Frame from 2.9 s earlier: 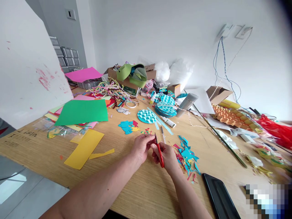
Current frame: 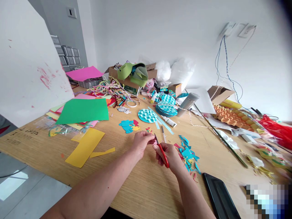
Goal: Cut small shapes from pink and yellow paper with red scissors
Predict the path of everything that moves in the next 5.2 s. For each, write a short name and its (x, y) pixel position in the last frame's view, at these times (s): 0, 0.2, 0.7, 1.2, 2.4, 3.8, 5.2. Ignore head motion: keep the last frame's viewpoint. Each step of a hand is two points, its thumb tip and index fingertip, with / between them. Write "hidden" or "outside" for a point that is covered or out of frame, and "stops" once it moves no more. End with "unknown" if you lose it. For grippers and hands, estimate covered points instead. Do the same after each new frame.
red-handled scissors: (162, 152) (163, 151) (163, 152) (163, 152) (163, 153) (171, 145) (157, 147)
left hand: (156, 136)/(154, 137) (156, 136)/(154, 137) (157, 137)/(154, 138) (156, 137)/(153, 138) (155, 138)/(153, 138) (137, 148)/(137, 152) (145, 141)/(143, 144)
right hand: (151, 146)/(157, 155) (152, 145)/(157, 155) (151, 146)/(156, 156) (152, 146)/(157, 156) (152, 147)/(158, 156) (165, 137)/(167, 142) (157, 142)/(160, 144)

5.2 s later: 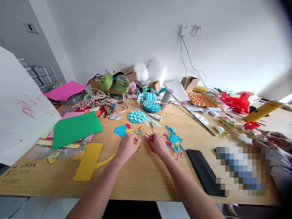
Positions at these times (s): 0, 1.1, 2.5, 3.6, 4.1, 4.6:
red-handled scissors: (151, 142) (149, 148) (136, 149) (160, 155) (156, 144) (162, 139)
rectangular pink paper piece: (147, 136) (131, 134) (122, 129) (126, 129) (142, 137) (151, 134)
left hand: (139, 140)/(138, 143) (131, 134)/(129, 130) (121, 129)/(119, 126) (125, 130)/(123, 127) (144, 139)/(141, 134) (153, 135)/(150, 132)
right hand: (149, 137)/(152, 139) (150, 148)/(147, 144) (137, 148)/(133, 146) (158, 152)/(154, 150) (145, 144)/(149, 144) (152, 139)/(156, 137)

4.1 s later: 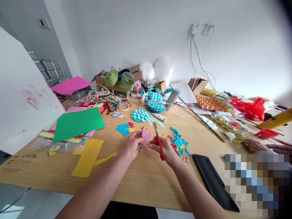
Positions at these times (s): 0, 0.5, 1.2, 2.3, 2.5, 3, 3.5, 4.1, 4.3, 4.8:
red-handled scissors: (160, 145) (166, 140) (162, 143) (160, 161) (155, 164) (175, 142) stops
rectangular pink paper piece: (146, 137) (155, 134) (155, 141) (140, 130) (141, 130) (152, 138) (156, 141) (156, 137) (157, 138) (156, 135)
left hand: (147, 138)/(144, 133) (157, 135)/(153, 132) (151, 128)/(157, 136) (139, 128)/(141, 127) (142, 128)/(143, 127) (156, 136)/(156, 137) (160, 140)/(160, 139) (156, 136)/(158, 136) stops
right hand: (148, 144)/(152, 144) (156, 139)/(161, 138) (165, 143)/(161, 142) (161, 158)/(157, 157) (161, 164)/(155, 163) (163, 138)/(165, 139) (162, 140)/(165, 139) (169, 135)/(164, 140) (162, 140)/(164, 142) (166, 135)/(164, 141)

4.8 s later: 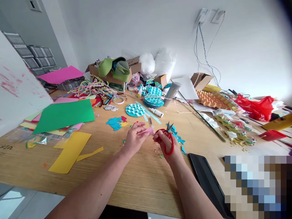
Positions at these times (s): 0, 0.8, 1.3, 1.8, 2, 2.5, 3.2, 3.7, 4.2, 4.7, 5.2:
red-handled scissors: (168, 139) (168, 138) (160, 142) (153, 147) stops
rectangular pink paper piece: (147, 131) (148, 134) (141, 127) stops
right hand: (159, 131)/(156, 137) (155, 135)/(159, 135) (152, 135)/(150, 143) (143, 141)/(144, 150) (142, 141)/(145, 150) stops

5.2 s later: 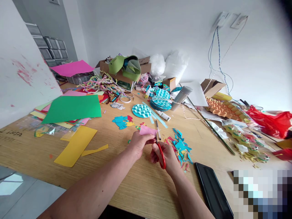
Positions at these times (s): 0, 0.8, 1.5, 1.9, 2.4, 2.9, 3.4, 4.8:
rectangular pink paper piece: (148, 131) (147, 131) (148, 129) (149, 129) (149, 129) (150, 129) (153, 129) (159, 130)

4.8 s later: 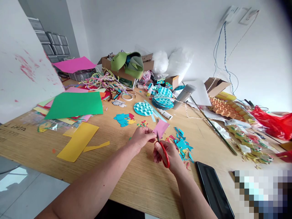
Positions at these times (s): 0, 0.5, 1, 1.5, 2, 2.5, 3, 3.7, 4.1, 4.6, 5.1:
rectangular pink paper piece: (161, 128) (161, 129) (163, 131) (165, 133) (165, 136) (166, 138) (166, 140) stops

